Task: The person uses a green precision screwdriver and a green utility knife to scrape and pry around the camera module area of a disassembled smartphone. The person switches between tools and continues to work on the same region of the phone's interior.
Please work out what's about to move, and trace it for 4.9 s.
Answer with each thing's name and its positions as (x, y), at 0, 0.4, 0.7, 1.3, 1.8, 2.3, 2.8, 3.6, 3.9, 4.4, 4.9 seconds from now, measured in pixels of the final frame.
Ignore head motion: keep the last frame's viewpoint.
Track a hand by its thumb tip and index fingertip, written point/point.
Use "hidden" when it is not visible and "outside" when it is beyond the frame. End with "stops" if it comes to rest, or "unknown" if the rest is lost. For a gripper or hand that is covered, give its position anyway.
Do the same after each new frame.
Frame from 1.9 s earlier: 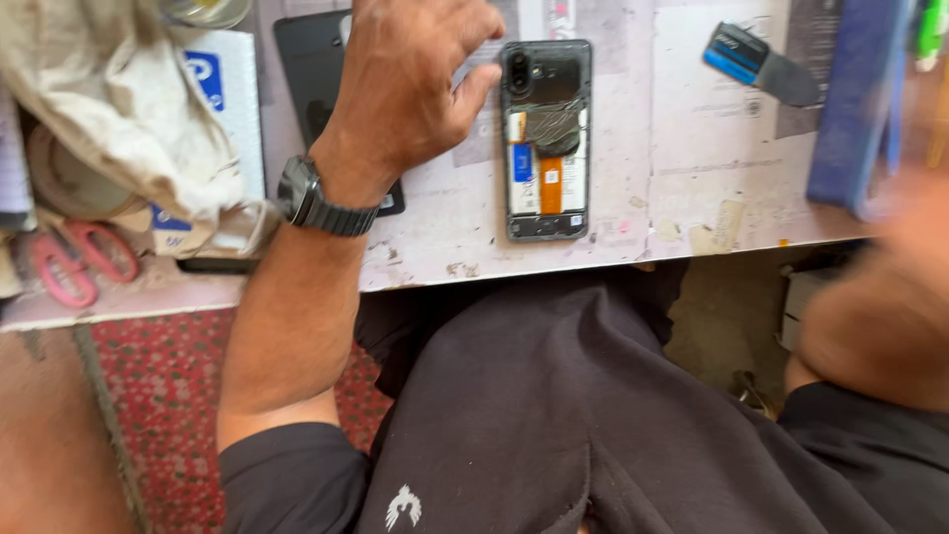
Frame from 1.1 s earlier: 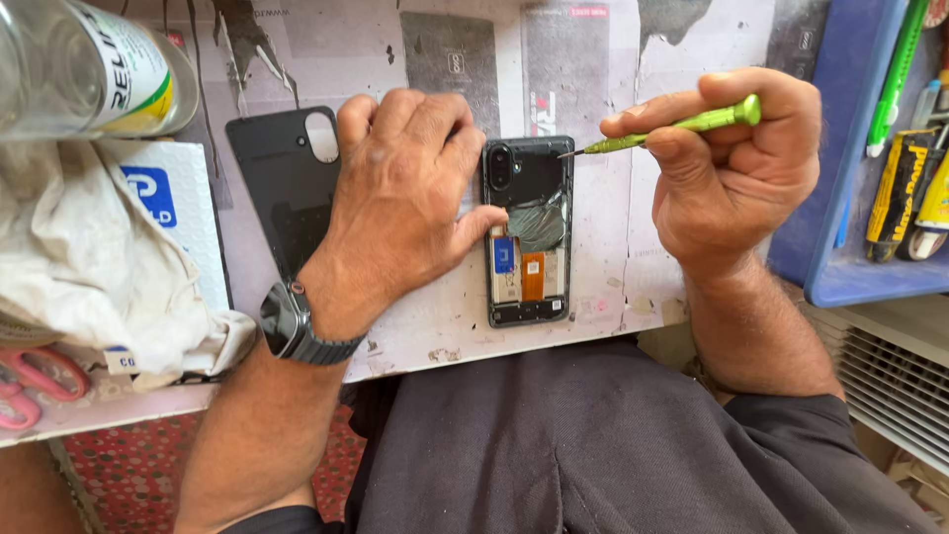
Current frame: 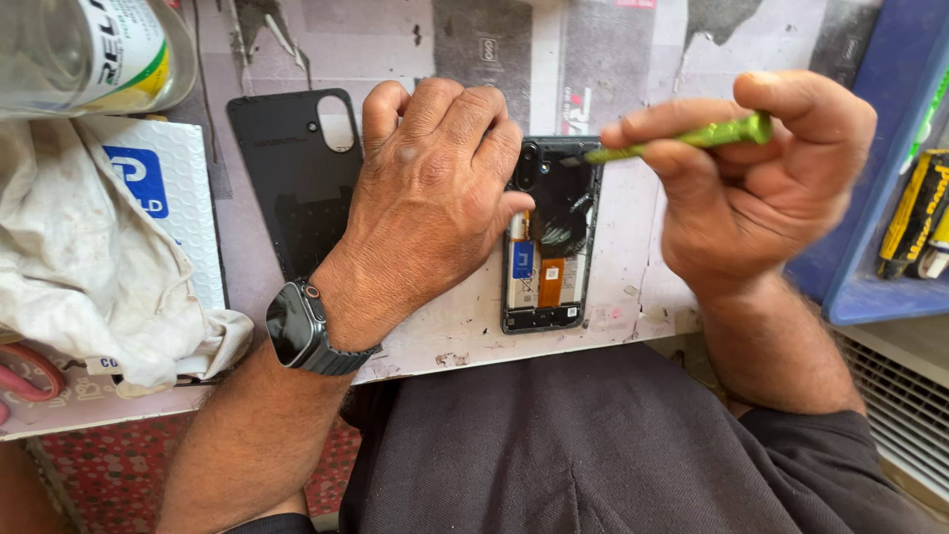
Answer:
opened smartphone: (550, 237) (544, 234) (525, 231) (505, 228) (496, 226) (515, 219) (547, 222) (533, 227) stops
green precision screwdriver: (679, 142) (705, 227) (706, 263) (664, 273) (675, 254) (756, 191) stops
green utility knife: (927, 111) (927, 111) (927, 111) (927, 111) (927, 111) (853, 46) outside (682, 186) (626, 203) (604, 202) (598, 201)
left hand: (531, 206)/(514, 132) (521, 197)/(531, 158) (508, 202)/(516, 168) (492, 209)/(502, 169) (492, 205)/(506, 162) (524, 203)/(529, 152) (530, 201)/(541, 160) (513, 196)/(524, 164) (519, 195)/(529, 163) stops
right hand: (668, 144)/(741, 79) (702, 249)/(737, 214) (706, 286)/(744, 259) (677, 296)/(690, 306) (720, 289)/(738, 288) (870, 84)/(894, 79) outside (701, 239)/(706, 209) (654, 265)/(645, 197) (616, 221)/(630, 215) (610, 220)/(624, 215)

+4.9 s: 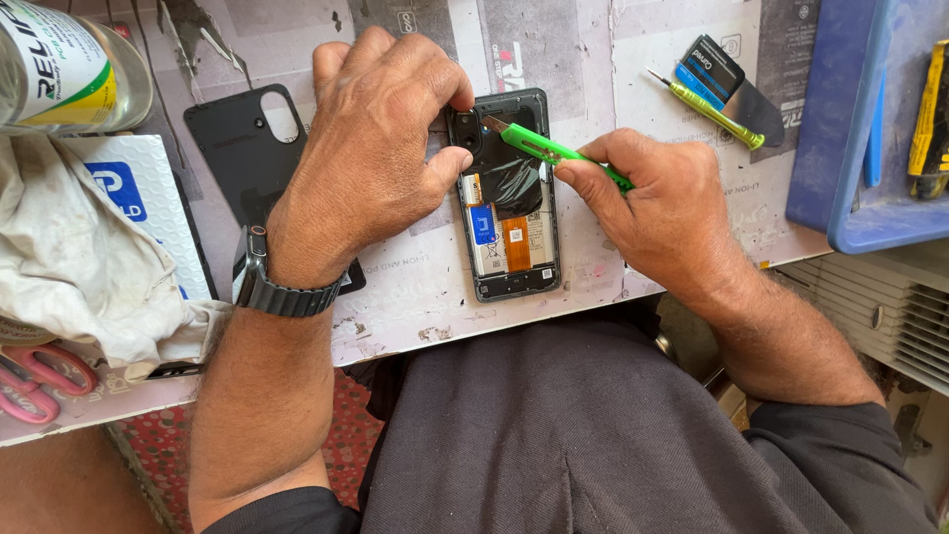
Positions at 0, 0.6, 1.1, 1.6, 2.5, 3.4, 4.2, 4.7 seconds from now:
green utility knife: (560, 154) (552, 153) (557, 146) (555, 146) (557, 147) (546, 139) stops
right hand: (560, 169)/(580, 164) (564, 162)/(580, 174) (575, 142)/(572, 175) (572, 145)/(572, 178) (560, 160)/(584, 164) (566, 147)/(568, 156) (565, 149)/(564, 149) (566, 151)/(560, 141)

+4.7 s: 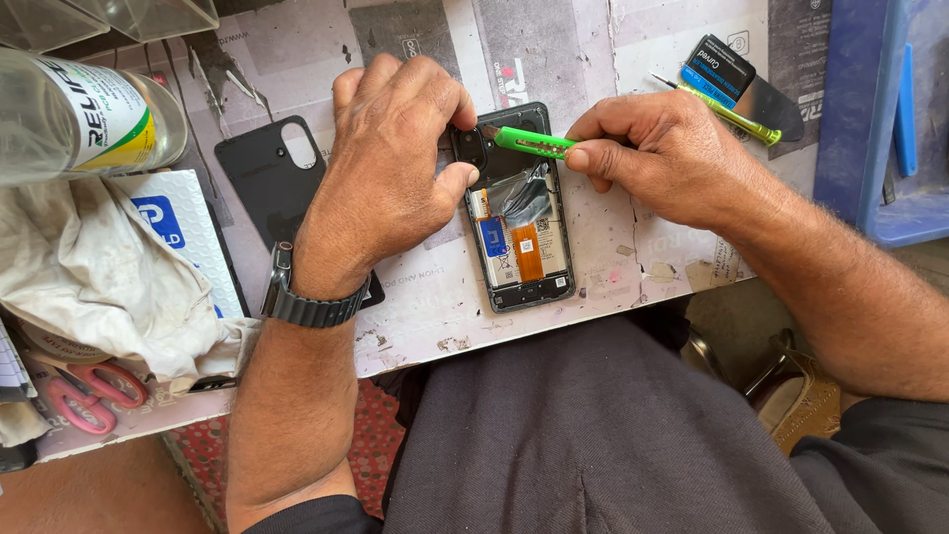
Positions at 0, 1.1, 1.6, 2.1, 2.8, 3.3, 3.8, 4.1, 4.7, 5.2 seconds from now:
opened smartphone: (516, 206) (515, 209) (515, 208) (514, 209) (490, 221) (490, 219) (484, 248) (476, 258) (464, 252) (513, 263)
green utility knife: (552, 145) (547, 150) (548, 149) (546, 151) (577, 137) (583, 161) (592, 176) (551, 234) (521, 260) (711, 212)
left hand: (472, 173)/(464, 136) (470, 178)/(466, 138) (468, 178)/(466, 136) (468, 178)/(464, 138) (431, 173)/(443, 121) (444, 119)/(434, 129) (474, 248)/(422, 156) (484, 290)/(410, 211) (458, 216)/(453, 199) (493, 242)/(508, 204)
right hand: (570, 159)/(566, 150) (568, 156)/(562, 157) (569, 158)/(562, 158) (568, 164)/(561, 156) (601, 153)/(587, 152) (593, 190)/(587, 186) (583, 202)/(579, 197) (540, 264)/(542, 238) (524, 285)/(512, 235) (706, 250)/(705, 173)

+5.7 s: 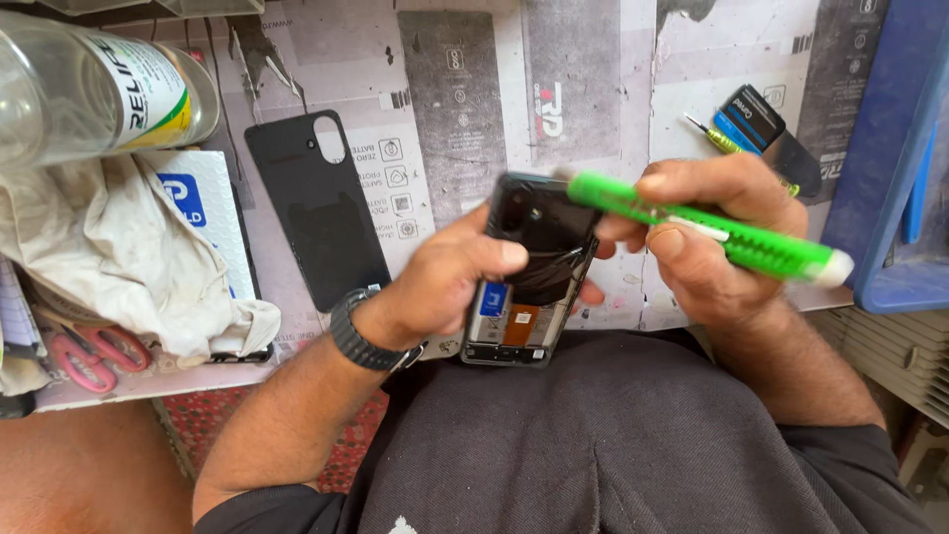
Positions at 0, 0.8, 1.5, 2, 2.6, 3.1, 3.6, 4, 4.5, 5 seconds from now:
opened smartphone: (531, 270) (532, 271) (527, 292) (523, 294) (525, 286) (525, 287) (516, 294) (513, 296) (522, 304) (518, 302)
green utility knife: (704, 227) (688, 214) (722, 173) (707, 159) (688, 153) (683, 149) (710, 194) (694, 191) (681, 167) (664, 154)
left hand: (515, 251)/(568, 184) (528, 251)/(570, 203) (524, 305)/(583, 243) (535, 291)/(587, 257) (535, 283)/(590, 250) (537, 285)/(588, 254) (532, 291)/(582, 265) (529, 292)/(578, 267) (540, 295)/(583, 270) (539, 296)/(580, 276)
right hand: (660, 226)/(651, 191) (615, 223)/(620, 193) (660, 214)/(650, 188) (643, 204)/(645, 183) (642, 182)/(641, 176) (641, 177)/(637, 174) (633, 231)/(635, 199) (616, 227)/(627, 200) (616, 227)/(615, 191) (626, 207)/(615, 179)

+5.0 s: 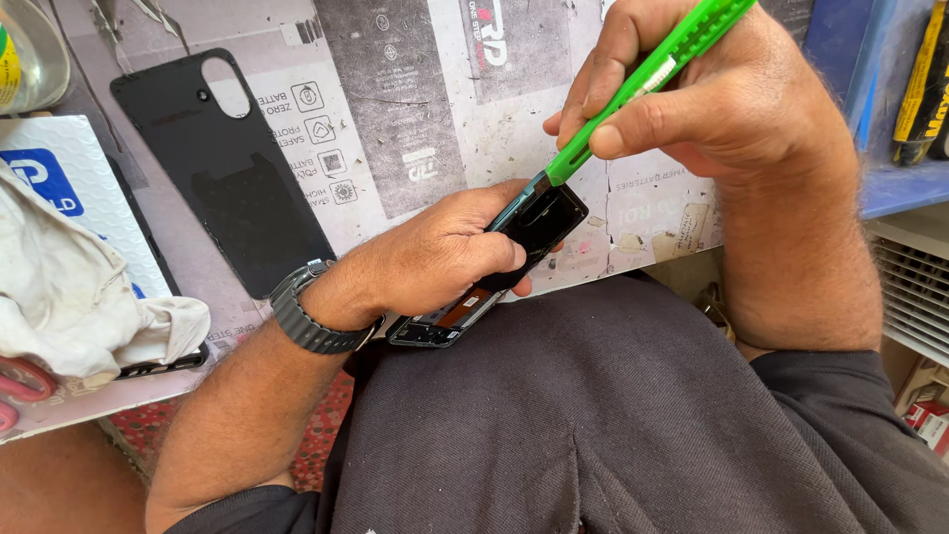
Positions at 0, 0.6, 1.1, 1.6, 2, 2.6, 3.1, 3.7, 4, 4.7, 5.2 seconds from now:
opened smartphone: (494, 264) (501, 253) (510, 228) (505, 222) (508, 220) (509, 218) (468, 214) (119, 446) (182, 473) (190, 477) (193, 452)
green utility knife: (652, 77) (742, 118) (725, 152) (717, 150) (716, 153) (788, 115) (625, 228) (662, 214) stops
black phone back cover: (222, 172) (222, 172) (222, 172) (222, 172) (222, 172) (222, 172) (222, 172) (222, 172) (222, 172) (222, 172) (169, 125)
left hand: (517, 255)/(558, 228) (519, 213)/(568, 222) (493, 166)/(564, 186) (479, 153)/(548, 173) (479, 153)/(547, 162) (485, 158)/(546, 129) (459, 179)/(501, 113) outside/(71, 347) (97, 504)/(138, 372) (113, 505)/(163, 379) (123, 479)/(172, 353)
right hand: (609, 146)/(595, 113) (652, 154)/(658, 119) (602, 169)/(625, 143) (590, 164)/(616, 133) (589, 165)/(611, 136) (650, 97)/(641, 89) (580, 191)/(563, 190) (642, 236)/(592, 195) (412, 329)/(399, 166) (367, 362)/(349, 180) (315, 355)/(270, 236)

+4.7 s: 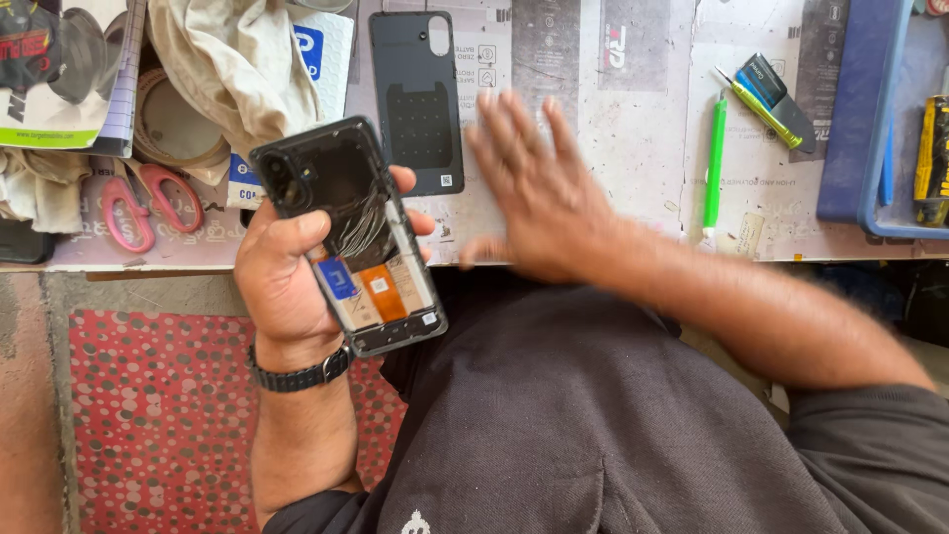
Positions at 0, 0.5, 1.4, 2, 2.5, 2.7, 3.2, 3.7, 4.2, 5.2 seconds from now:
opened smartphone: (350, 237) (362, 213) (544, 170) (545, 167) (558, 142) (557, 139) (551, 144) (554, 169) (530, 176) (562, 152)
metal tweezers: hidden hidden hidden (905, 155) (905, 155) (905, 155) (943, 142) (925, 197) (711, 224) (685, 146)
black phone back cover: (417, 104) (384, 60) (349, 90) stops
left hand: (309, 219)/(363, 157) (328, 196)/(379, 135) (551, 130)/(541, 110) (555, 160)/(524, 101) (569, 192)/(546, 102) (567, 192)/(543, 111) (564, 184)/(533, 105) (580, 189)/(558, 127) (552, 219)/(519, 132) (571, 206)/(570, 110)
right hand: (457, 260)/(476, 123) (415, 250)/(417, 143) (830, 166)/(841, 155) (848, 98)/(852, 89) unknown

